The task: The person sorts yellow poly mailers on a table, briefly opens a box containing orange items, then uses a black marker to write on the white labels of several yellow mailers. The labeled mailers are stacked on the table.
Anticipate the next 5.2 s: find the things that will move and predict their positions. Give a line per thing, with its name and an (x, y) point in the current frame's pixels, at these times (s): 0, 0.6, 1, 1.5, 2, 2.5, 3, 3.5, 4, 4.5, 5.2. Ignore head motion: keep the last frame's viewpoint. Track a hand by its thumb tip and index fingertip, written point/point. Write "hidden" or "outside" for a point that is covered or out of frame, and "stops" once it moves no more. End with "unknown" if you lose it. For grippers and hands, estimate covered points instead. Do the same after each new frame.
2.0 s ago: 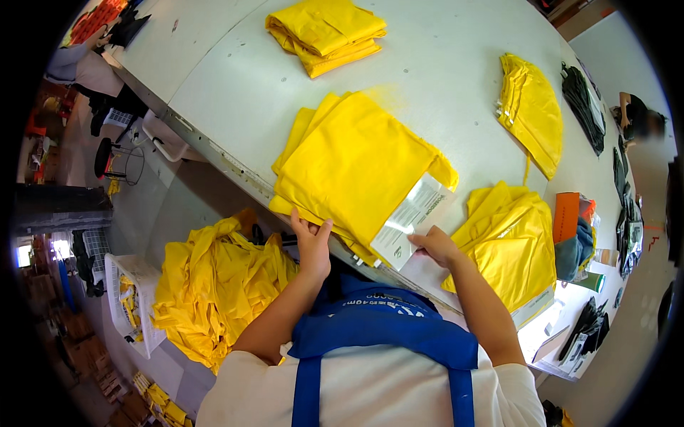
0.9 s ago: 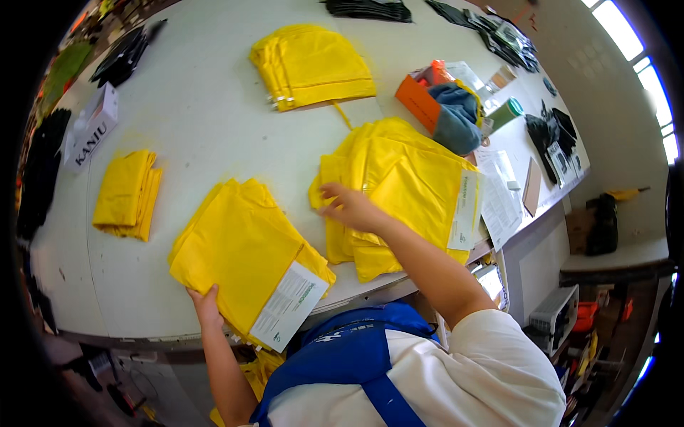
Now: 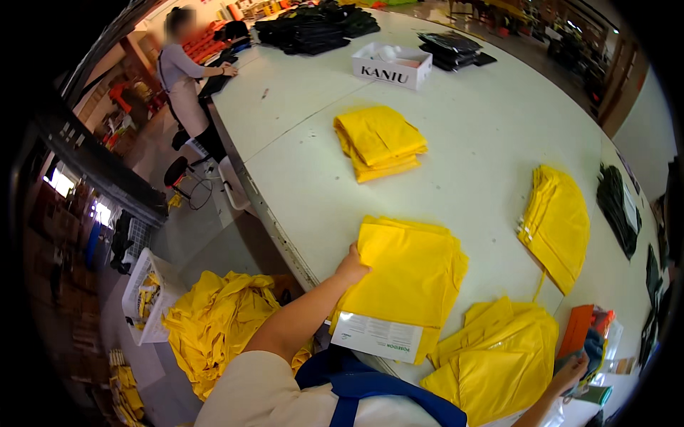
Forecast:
stack of yellow mailers with white labels: (404, 283) (413, 277) (413, 269) stops
orange shoebox: (584, 336) (584, 336) (584, 336) (584, 336) (584, 336) (584, 336) (583, 339) (581, 338) (559, 287) (503, 262) (507, 252)
blue cloth: (590, 350) (590, 350) (590, 350) (590, 350) (590, 350) (590, 350) (590, 350) (593, 339) (572, 281) (515, 261) (561, 292)
left hand: (371, 266)/(358, 241) (380, 266)/(369, 237) (385, 250)/(379, 222) (342, 232)/(338, 210) (331, 231)/(329, 208) (330, 228)/(329, 206) (324, 227)/(323, 205) (343, 244)/(345, 219) (435, 265)/(445, 228) (453, 275)/(462, 259) (472, 266)/(466, 259)
right hand: (572, 360)/(580, 355) (436, 298)/(463, 286) (443, 298)/(469, 288) (444, 299)/(469, 291) (443, 305)/(464, 302) (442, 321)/(459, 317) (560, 367)/(581, 368) (571, 368)/(576, 363) (555, 333)/(557, 326) (517, 279)/(519, 266) (511, 287)/(514, 273)

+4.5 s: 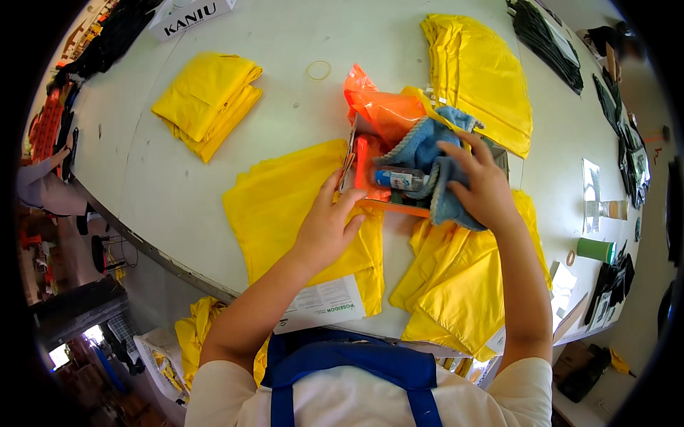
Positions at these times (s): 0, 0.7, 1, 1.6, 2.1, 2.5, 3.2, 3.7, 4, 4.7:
orange shoebox: (422, 173) (420, 156) (417, 154) (433, 159) stops
blue cloth: (440, 165) (531, 190) stops
orange plastic bag: (367, 165) (367, 165) (367, 165) (420, 176) (417, 193) (410, 198) (388, 88) (395, 89) (385, 94) (425, 165)
orange plastic bag: (383, 107) (383, 107) (383, 107) (383, 107) (383, 107) (398, 113) (427, 130) stops
small clear spray bottle: (401, 178) (401, 178) (401, 178) (401, 178) (401, 178) (401, 178) (401, 178) (436, 167) (461, 156) (461, 156)
dark green straps: hidden (440, 171) (453, 160) (504, 167) (502, 161) (502, 161) (495, 131) (503, 140) (502, 140) (514, 137)
yellow strap: (433, 109) (433, 109) (433, 109) (433, 109) (433, 109) (433, 109) (433, 109) (433, 109) (480, 134) (489, 149)
phone in dark red case: hidden hidden hidden (540, 179) (519, 192) stops
left hand: (361, 219)/(361, 194) (378, 203)/(366, 194) (376, 203)/(365, 195) (395, 185)/(399, 163) (399, 184)/(407, 165) (396, 175)/(416, 165) (349, 62)/(371, 34) (356, 62)/(366, 28) (344, 71)/(353, 36) (404, 130)/(422, 100)
right hand: (455, 185)/(449, 167) (451, 195)/(446, 173) (435, 188)/(419, 168) (552, 171)/(550, 166) (528, 154)/(537, 136) (435, 148)/(447, 150) (471, 142)/(468, 135) (471, 176)/(466, 167) (506, 141)/(503, 142) (518, 143)/(519, 135)

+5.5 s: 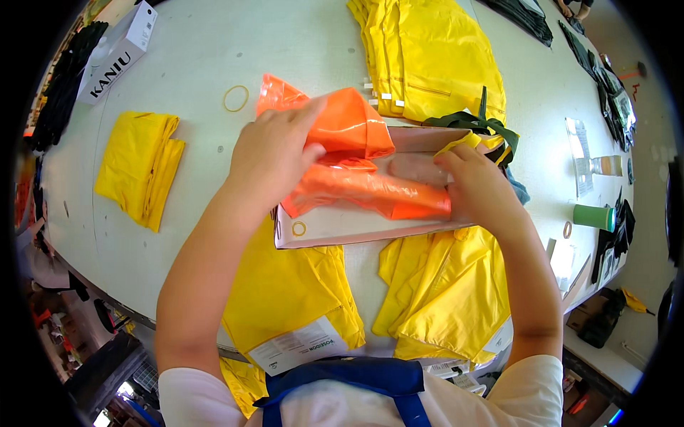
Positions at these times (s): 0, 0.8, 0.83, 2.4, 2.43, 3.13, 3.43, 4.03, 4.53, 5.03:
orange plastic bag: (363, 192) (391, 201) (391, 201) (401, 210) stops
orange plastic bag: (337, 123) (338, 172) (338, 172) (322, 171) stops
dark green straps: (476, 126) (476, 126) (476, 126) (490, 127) (490, 126) (513, 33) (370, 115) (402, 162) (405, 194) (390, 188)
yellow strap: (470, 144) (469, 162) (469, 162) (469, 162) (469, 162) (469, 162) (469, 162) (410, 199) (367, 154) (359, 153)
phone in dark red case: (497, 197) (497, 197) (497, 197) (480, 157) (479, 155) (572, 214) (540, 184) (535, 196) (559, 196) (415, 167)
left hand: (315, 148)/(311, 128) (378, 231)/(350, 211) (378, 230)/(350, 211) (482, 123)/(481, 114) (483, 119)/(482, 110) (482, 19)/outside (397, 175)/(404, 150) (423, 103)/(416, 93) (426, 192)/(431, 181) (396, 242)/(410, 205)
right hand: (455, 179)/(446, 162) (493, 151)/(509, 110) (484, 157)/(497, 110) (467, 164)/(488, 151) (464, 159)/(488, 146) (597, 225)/(591, 209) (564, 193)/(558, 180) (558, 206)/(550, 192) (588, 207)/(582, 185) (456, 148)/(442, 128)

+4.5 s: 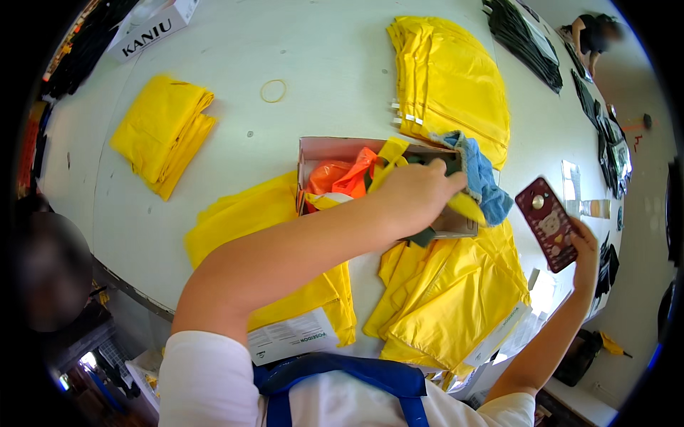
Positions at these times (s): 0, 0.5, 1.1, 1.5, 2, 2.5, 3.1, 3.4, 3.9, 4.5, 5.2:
stack of yellow mailers with white labels: (305, 286) (305, 286) (305, 286) (305, 286) (305, 286) (305, 286) (305, 286) (277, 265) (298, 256) (305, 246) (291, 246)
orange shoebox: (379, 184) (379, 184) (462, 158) (559, 182) (549, 199) stops
dark green straps: (417, 203) (412, 191) (558, 191) stops
yellow strap: (390, 162) (384, 160) (588, 194) (588, 194) (588, 194) (588, 194) hidden hidden hidden hidden hidden
phone in dark red case: (548, 223) (434, 177) (574, 250) (574, 250) (574, 250) (574, 250) (574, 250) (574, 250) hidden hidden hidden
left hand: (436, 203)/(441, 194) (406, 241)/(423, 211) (401, 111)/(383, 72) (356, 225)/(356, 190) (286, 149)/(287, 119) (275, 104)/(274, 102) (422, 292)/(427, 279) (233, 295)/(208, 277) (252, 288)/(238, 267) (241, 270)/(237, 242) (233, 262)/(237, 247)
right hand: (573, 236)/(569, 217) (465, 170)/(457, 151) (552, 214)/(549, 195) (575, 238)/(571, 237) (562, 243)/(570, 253) (432, 249)/(443, 224) (530, 255)/(529, 245) (574, 267)/(584, 263) (345, 264)/(370, 245) (362, 270)/(389, 257) (341, 275)/(348, 265)

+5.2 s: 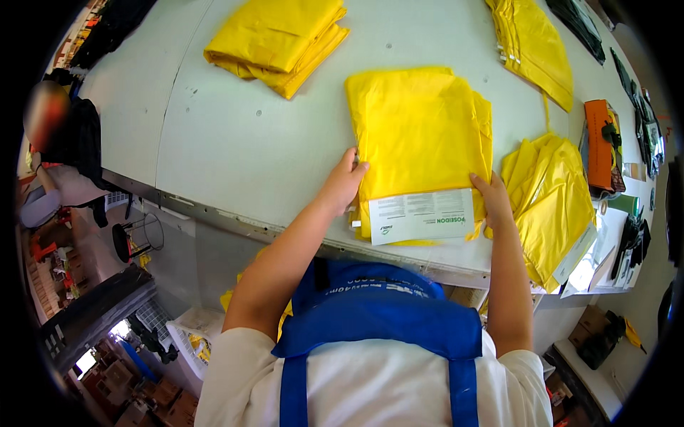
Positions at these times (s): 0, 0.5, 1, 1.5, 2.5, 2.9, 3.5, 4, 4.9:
stack of yellow mailers with white labels: (419, 152) (431, 133) (424, 126) (424, 126) (424, 126) (424, 126) (437, 133) stops
pile of folded yellow garments: (278, 41) (278, 41) (275, 38) (279, 83) (284, 114) stops
black marker: hidden hidden (214, 32) (214, 32) (394, 194) (422, 181) (432, 193) (421, 196) (418, 196)
left hand: (366, 162)/(363, 151) (345, 150)/(327, 130) (276, 65)/(272, 78) (258, 120)/(261, 115) (338, 234)/(331, 235) (360, 224)/(365, 220) (386, 189)/(382, 184) (385, 191)/(381, 184) (382, 204)/(388, 191)
right hand: (473, 173)/(471, 170) (476, 165)/(497, 142) (326, 10)/outside (325, 116)/(350, 105) (403, 203)/(393, 204) (421, 182)/(419, 167) (408, 191)/(411, 184) (400, 194)/(407, 189) (400, 194)/(405, 190)

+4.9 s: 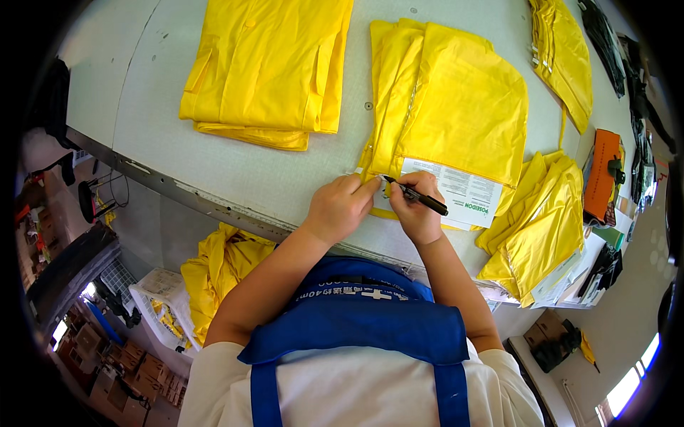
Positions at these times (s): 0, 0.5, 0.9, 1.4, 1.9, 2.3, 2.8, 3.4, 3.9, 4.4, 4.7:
black marker: (416, 194) (430, 195) (400, 207) (400, 206) (417, 202) (415, 220) (409, 232) (409, 221) (424, 223) (407, 216) (402, 207)
left hand: (371, 195)/(381, 181) (356, 187)/(347, 172) (357, 189)/(355, 189) (355, 187)/(356, 190) (360, 207)/(359, 197) (373, 210)/(371, 207) (369, 208)/(371, 209) (381, 218)/(382, 218) (371, 204)/(369, 197) (366, 194)/(369, 198) (386, 210)/(385, 209)
right hand: (394, 187)/(402, 184) (422, 182)/(424, 167) (376, 200)/(387, 194) (376, 198)/(385, 192) (405, 194)/(406, 176) (396, 210)/(398, 195) (384, 218)/(391, 217) (391, 207)/(391, 196) (398, 203)/(398, 187) (384, 206)/(390, 199) (381, 197)/(383, 176)

